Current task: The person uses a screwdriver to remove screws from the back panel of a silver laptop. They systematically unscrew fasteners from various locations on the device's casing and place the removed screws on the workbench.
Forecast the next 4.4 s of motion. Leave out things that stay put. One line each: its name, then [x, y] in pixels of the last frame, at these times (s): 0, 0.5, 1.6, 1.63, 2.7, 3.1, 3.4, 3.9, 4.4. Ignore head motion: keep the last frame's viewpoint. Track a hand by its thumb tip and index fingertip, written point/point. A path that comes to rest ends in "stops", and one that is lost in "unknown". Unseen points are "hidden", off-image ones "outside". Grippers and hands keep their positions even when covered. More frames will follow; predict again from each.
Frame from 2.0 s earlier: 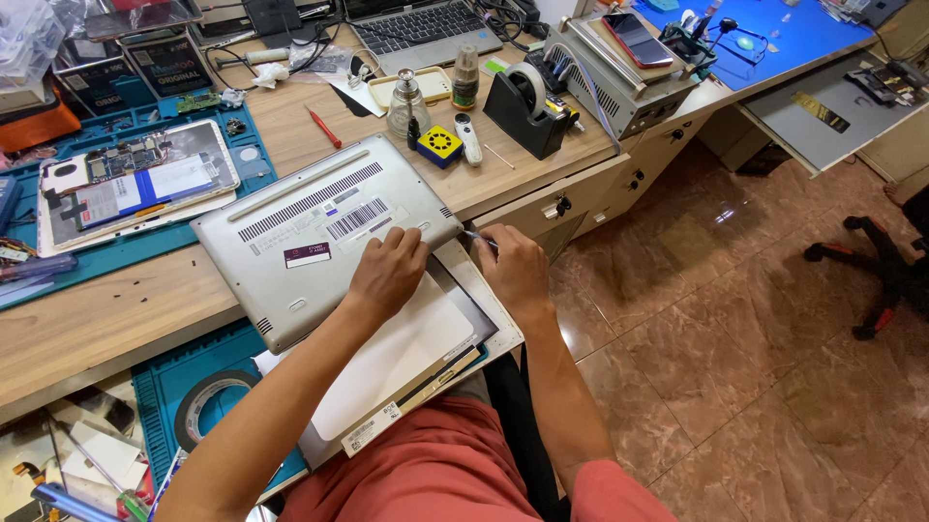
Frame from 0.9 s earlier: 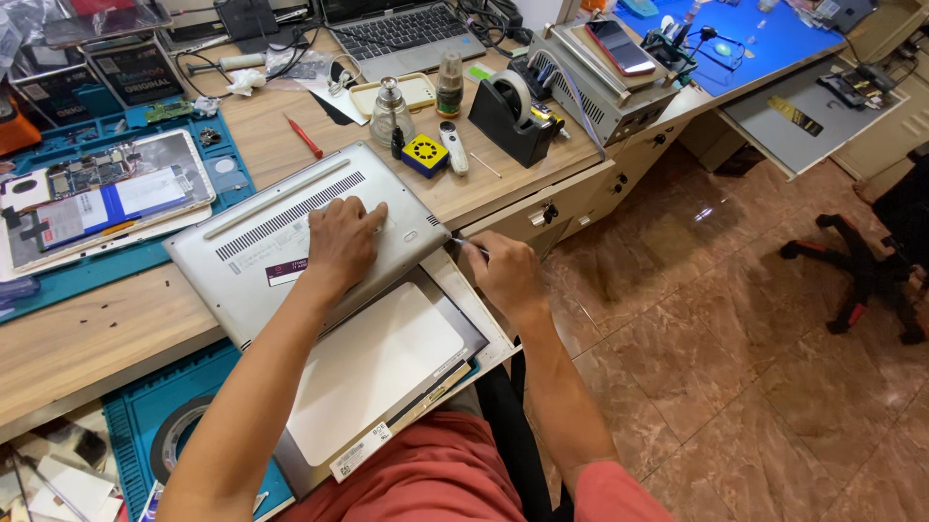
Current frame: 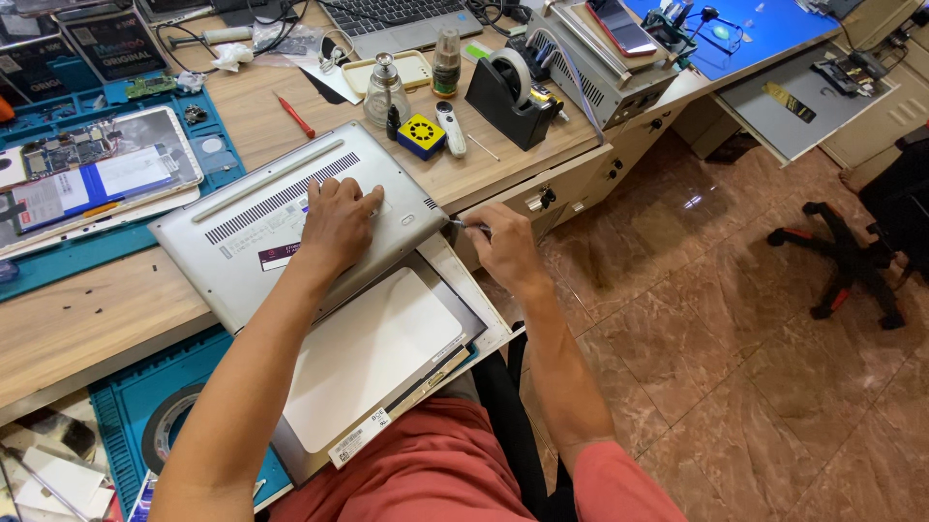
left hand: [363, 199]/[381, 196] [365, 197]/[381, 196] [366, 199]/[381, 197] [367, 199]/[381, 197] [379, 206]/[393, 193] [417, 217]/[425, 202] [421, 222]/[425, 210] stops
right hand: [465, 229]/[463, 223] [467, 228]/[466, 222] [469, 211]/[475, 211] [469, 215]/[474, 211] [467, 225]/[470, 203] [475, 220]/[473, 201] stops

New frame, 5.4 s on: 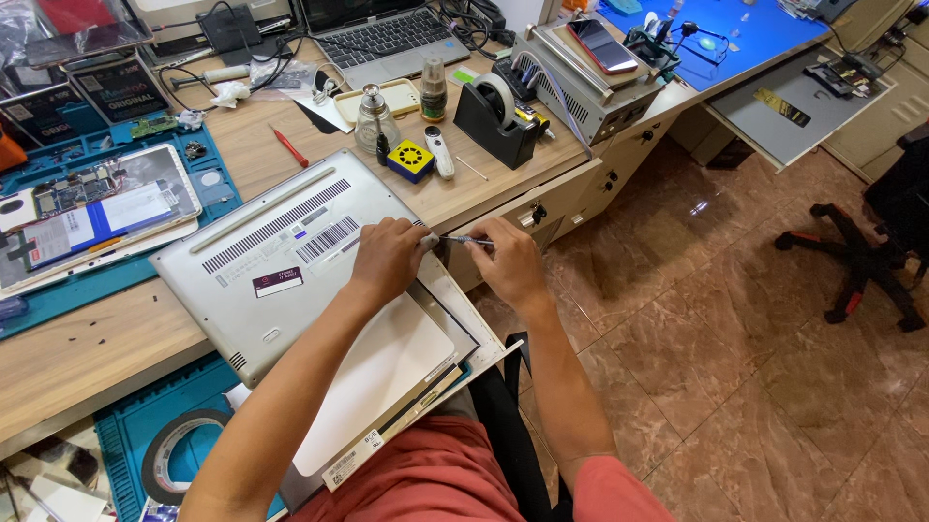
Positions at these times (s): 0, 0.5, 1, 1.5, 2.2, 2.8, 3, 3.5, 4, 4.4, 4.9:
silver laptop: [295, 257] [296, 260] [302, 258] [302, 258] [299, 261] [302, 266] [304, 273] [294, 275] stops
slim metal precision screwdriver: [467, 241] [491, 243] [491, 246] [425, 247] [402, 210] [407, 227] [406, 232] [428, 222] [409, 213] [393, 214] [391, 216]
left hand: [422, 244]/[427, 234] [434, 242]/[436, 237] [242, 286]/[242, 289] [67, 348]/[64, 350] [227, 364]/[205, 363] [227, 366]/[198, 349] [226, 374]/[197, 350] [250, 353]/[206, 321] [320, 338]/[292, 292] stops
right hand: [468, 244]/[471, 238] [481, 246]/[487, 240] [486, 246]/[492, 243] [422, 249]/[429, 246] [414, 211]/[413, 204] [415, 223]/[415, 219] [424, 231]/[420, 227] [428, 220]/[426, 213] [412, 209]/[415, 212] [389, 206]/[397, 205] [386, 207]/[385, 207]

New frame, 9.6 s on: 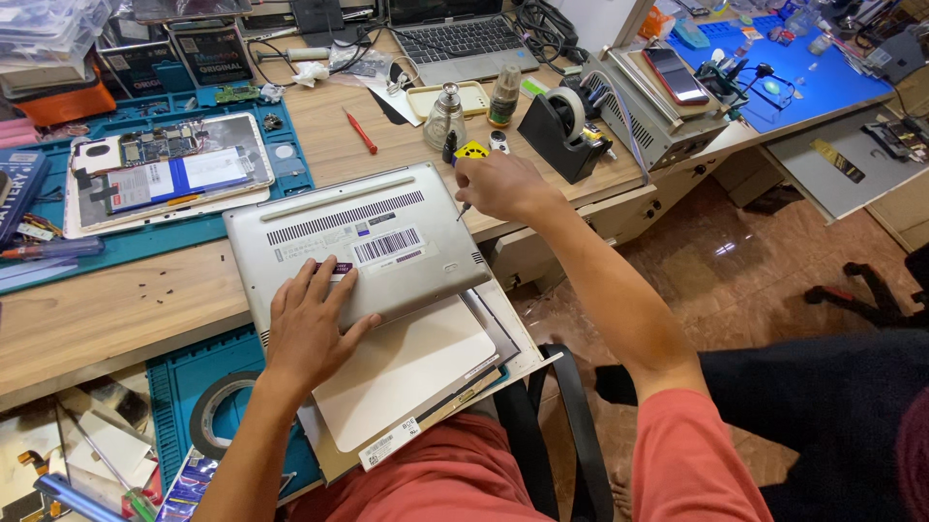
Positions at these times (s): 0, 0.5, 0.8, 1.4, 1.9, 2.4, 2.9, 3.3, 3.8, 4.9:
slim metal precision screwdriver: [464, 210] [466, 208] [466, 205] [469, 200] [491, 193] [521, 208] [525, 205] [511, 199] [327, 199] [214, 192]
tiny black screw: [457, 220] [457, 220] [457, 220] [457, 220] hidden hidden hidden hidden [143, 291] hidden
left hand: [378, 316]/[354, 275] [374, 312]/[353, 275] [373, 313]/[353, 275] [374, 308]/[352, 274] [453, 227]/[449, 217] [461, 225]/[458, 220] [456, 218]/[465, 216] [329, 249]/[358, 237] [134, 301]/[143, 298] [250, 234]/[214, 218]
right hand: [465, 199]/[462, 187] [463, 198]/[457, 184] [465, 201]/[452, 177] [474, 201]/[468, 190] [489, 192]/[491, 183] [520, 208]/[522, 202] [523, 205]/[525, 199] [512, 199]/[515, 195] [333, 200]/[327, 193] [219, 187]/[225, 189]

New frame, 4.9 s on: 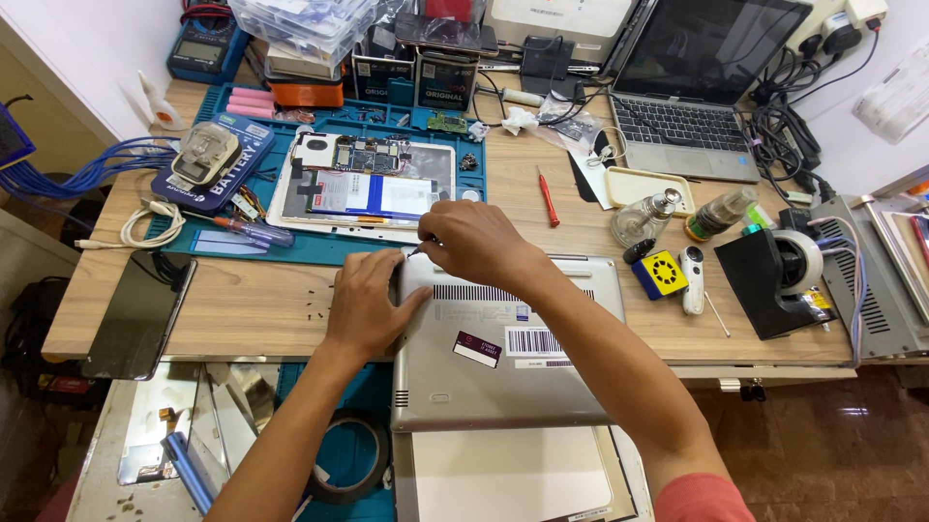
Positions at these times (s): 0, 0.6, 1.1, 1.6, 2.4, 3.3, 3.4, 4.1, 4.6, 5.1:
right hand: [428, 245]/[431, 245] [418, 242]/[418, 243] [420, 239]/[419, 237] [424, 239]/[420, 237] [414, 241]/[421, 238] [413, 244]/[418, 237] [417, 236]/[420, 238] [407, 237]/[406, 228] [405, 240]/[393, 219] [409, 236]/[393, 215]

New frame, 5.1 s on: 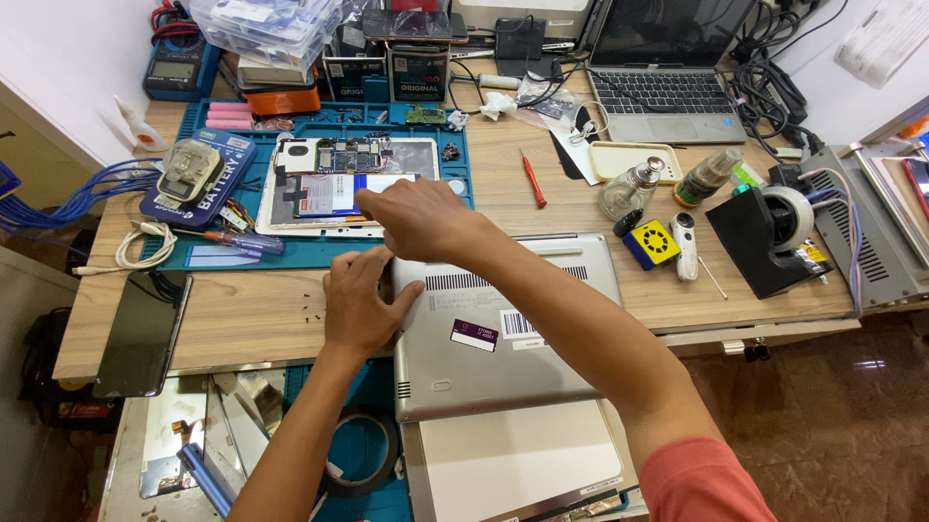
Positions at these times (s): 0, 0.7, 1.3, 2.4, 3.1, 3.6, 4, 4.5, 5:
slim metal precision screwdriver: hidden hidden hidden [480, 227] [522, 243] [513, 245] stops
left hand: [421, 285]/[393, 258] [421, 284]/[393, 256] [421, 284]/[393, 256] [397, 263]/[394, 266] [299, 311]/[302, 305] [301, 312]/[307, 303] [318, 288]/[319, 274] [490, 323]/[484, 284] [493, 325]/[485, 287]
right hand: [392, 230]/[375, 211] [394, 227]/[378, 211] [398, 238]/[372, 212] [469, 234]/[471, 231] [531, 233]/[533, 239] [516, 231]/[522, 237] [511, 227]/[520, 233] [513, 235]/[518, 235] [511, 232]/[512, 230]

